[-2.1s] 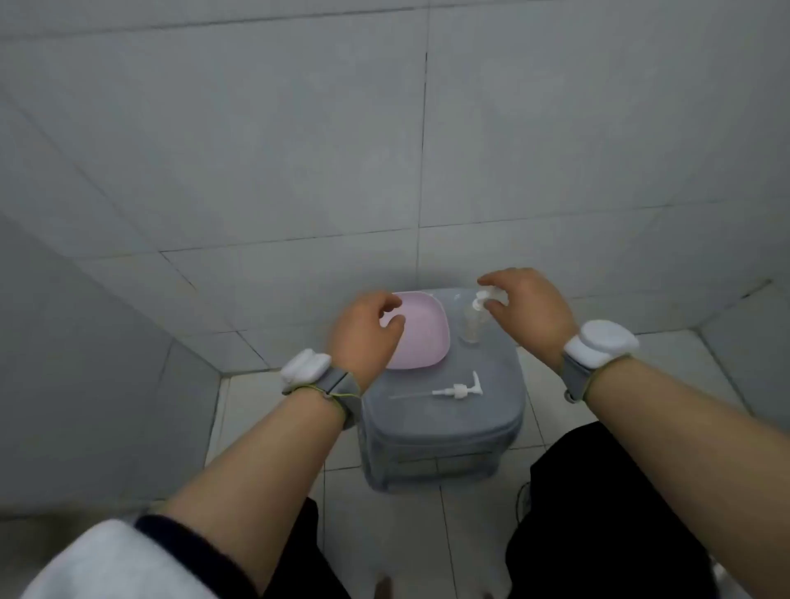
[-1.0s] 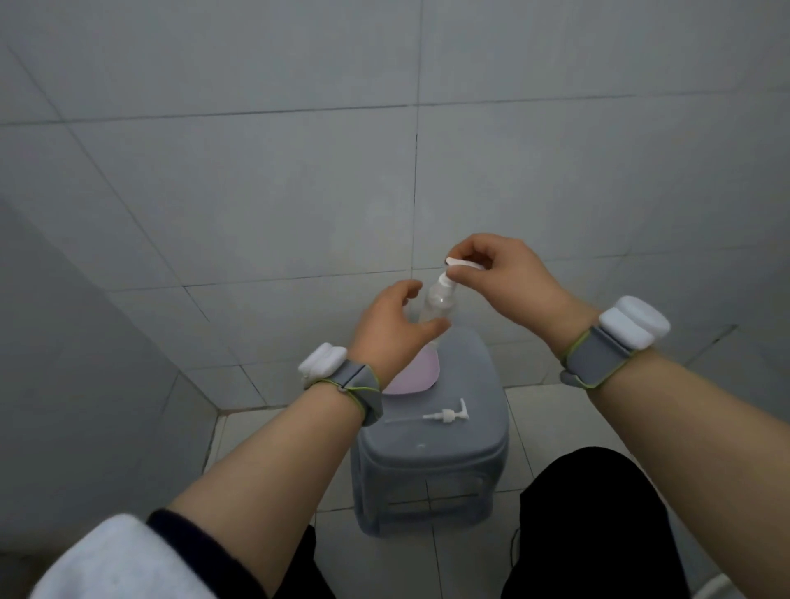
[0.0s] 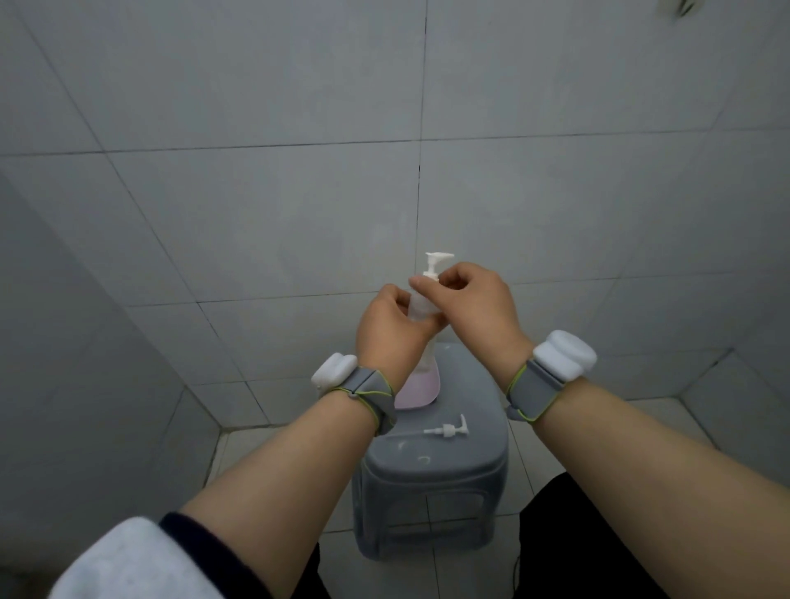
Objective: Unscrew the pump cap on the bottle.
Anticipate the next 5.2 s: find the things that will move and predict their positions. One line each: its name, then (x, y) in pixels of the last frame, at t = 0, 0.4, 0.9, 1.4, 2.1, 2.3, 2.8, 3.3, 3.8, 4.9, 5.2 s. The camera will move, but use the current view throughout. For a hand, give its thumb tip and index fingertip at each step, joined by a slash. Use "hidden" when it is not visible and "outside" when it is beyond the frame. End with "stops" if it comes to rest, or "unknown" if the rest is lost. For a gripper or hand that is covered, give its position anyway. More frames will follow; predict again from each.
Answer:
small clear plastic bottle: (423, 331) (425, 333) (424, 331) (419, 333) (419, 328) (418, 329) (411, 329) (415, 332) (411, 327) (412, 334) (400, 332)
white pump cap with straw: (431, 274) (436, 283) (435, 278) (435, 285) (434, 290) (437, 289) (430, 296) (435, 309) (429, 302) (437, 300) (436, 288)
left hand: (452, 311)/(420, 308) (453, 321)/(424, 314) (445, 321)/(428, 307) (445, 326)/(425, 310) (444, 329)/(420, 315) (445, 330)/(417, 315) (437, 331)/(412, 315) (436, 341)/(413, 320) (432, 335)/(405, 321) (432, 344)/(408, 326) (418, 337)/(399, 323)
right hand: (412, 276)/(434, 290) (412, 282)/(434, 308) (420, 283)/(436, 304) (424, 289)/(430, 273) (416, 281)/(462, 293) (420, 290)/(456, 304) (425, 241)/(439, 282) (425, 305)/(448, 314) (412, 282)/(458, 304) (426, 313)/(430, 305) (438, 294)/(435, 290)

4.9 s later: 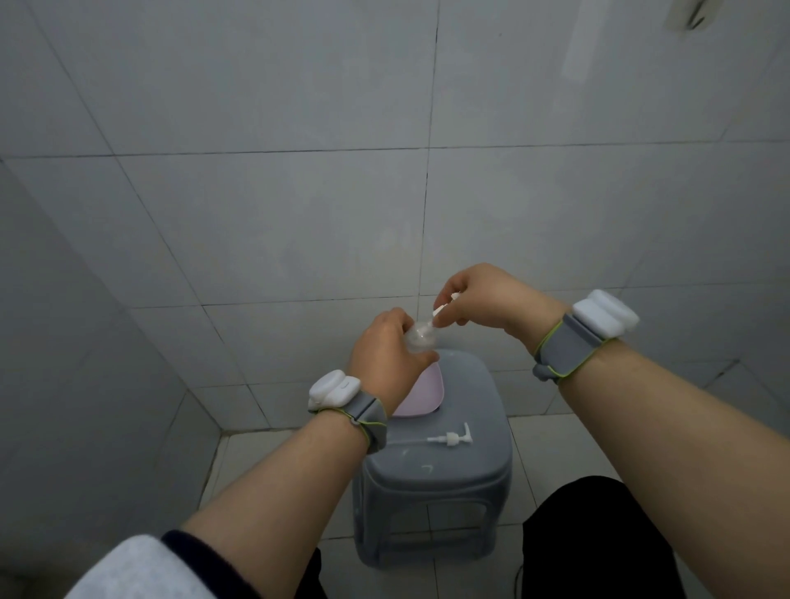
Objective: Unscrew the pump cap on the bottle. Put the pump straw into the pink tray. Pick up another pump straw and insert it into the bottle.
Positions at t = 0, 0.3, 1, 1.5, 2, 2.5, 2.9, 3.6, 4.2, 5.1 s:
small clear plastic bottle: (417, 342) (405, 339) (355, 336) (357, 344) (356, 347) (362, 347) (377, 351) (385, 366) (377, 356) (362, 346)
white pump cap with straw: (444, 309) (444, 297) (448, 296) (411, 370) (408, 384) (411, 390) stops
white pump cap with straw: (451, 438) (451, 438) (451, 438) (451, 438) (451, 438) (451, 438) (451, 438) (449, 439) (455, 391) (432, 295)
left hand: (438, 353)/(413, 333) (423, 345)/(404, 331) (374, 338)/(360, 331) (375, 348)/(362, 333) (374, 354)/(367, 338) (380, 352)/(370, 338) (395, 358)/(384, 342) (403, 373)/(392, 353) (397, 363)/(385, 347) (381, 352)/(371, 343)
right hand: (433, 322)/(436, 313) (445, 302)/(442, 298) (444, 296)/(443, 297) (412, 371)/(411, 364) (413, 384)/(412, 378) (416, 365)/(417, 359) (457, 384)/(449, 385) (452, 437)/(451, 427) (451, 398)/(456, 395) (430, 293)/(431, 297)

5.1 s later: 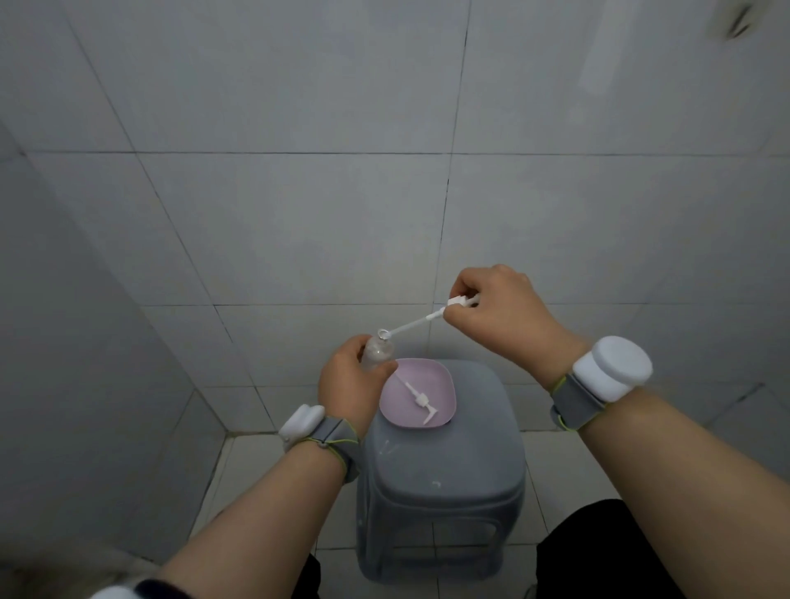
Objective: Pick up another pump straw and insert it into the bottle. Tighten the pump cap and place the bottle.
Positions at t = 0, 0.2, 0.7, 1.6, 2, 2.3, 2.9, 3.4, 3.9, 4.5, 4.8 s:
small clear plastic bottle: (378, 354) (382, 358) (411, 365) (417, 364) (416, 364) (417, 363) (424, 359) (425, 357) (429, 354) stops
white pump cap with straw: (454, 305) (442, 307) (429, 337) (431, 336) (426, 337) (425, 328) (432, 317) (433, 316) (440, 313) (440, 308) (433, 311)
left hand: (397, 361)/(387, 352) (399, 365)/(393, 349) (432, 375)/(426, 357) (436, 372)/(433, 356) (433, 370)/(430, 357) (435, 362)/(432, 345) (445, 353)/(441, 334) (445, 349)/(441, 328) (454, 342)/(449, 326) (451, 339)/(451, 320) (448, 343)/(444, 331)
right hand: (452, 304)/(453, 307) (441, 311)/(439, 309) (432, 333)/(423, 330) (420, 336)/(439, 332) (446, 301)/(437, 313) (433, 344)/(417, 318) (417, 330)/(434, 320) (424, 323)/(420, 314) (414, 315)/(438, 316) (416, 311)/(445, 315) (429, 309)/(428, 296)

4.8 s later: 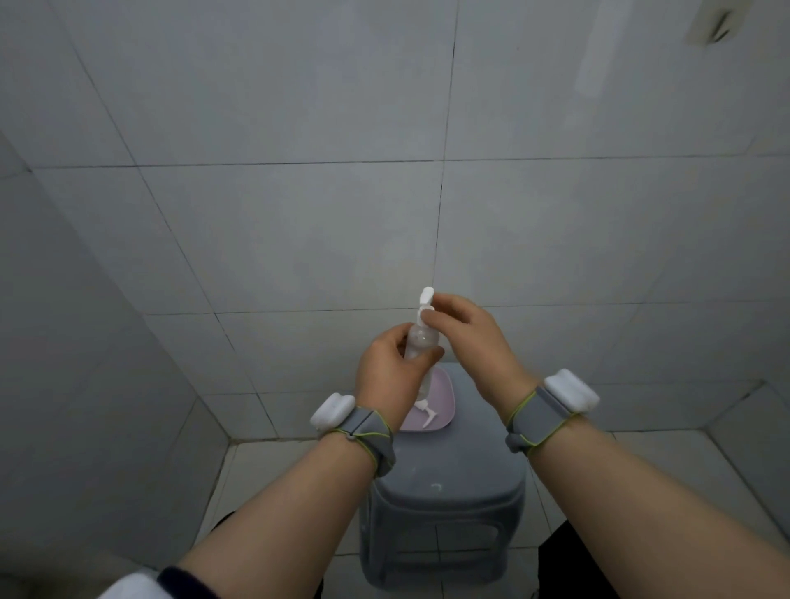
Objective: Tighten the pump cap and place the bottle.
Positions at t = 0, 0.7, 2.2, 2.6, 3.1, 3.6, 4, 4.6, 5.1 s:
small clear plastic bottle: (421, 353) (426, 354) (428, 349) (427, 360) (427, 351) (425, 353) (438, 363) (453, 370) (469, 368)
white pump cap with straw: (426, 314) (436, 312) (434, 308) (429, 311) (432, 305) (432, 305) (449, 312) (462, 318) (476, 345)
left hand: (442, 345)/(437, 334) (450, 341)/(443, 321) (441, 330)/(444, 322) (445, 346)/(439, 332) (444, 334)/(438, 324) (449, 337)/(436, 326) (446, 360)/(446, 345) (459, 364)/(459, 352) (473, 381)/(454, 352)
right hand: (422, 312)/(422, 299) (414, 313)/(424, 318) (423, 309)/(421, 314) (422, 316)/(418, 317) (424, 306)/(420, 315) (421, 311)/(417, 317) (440, 312)/(435, 321) (460, 318)/(454, 324) (469, 351)/(468, 340)

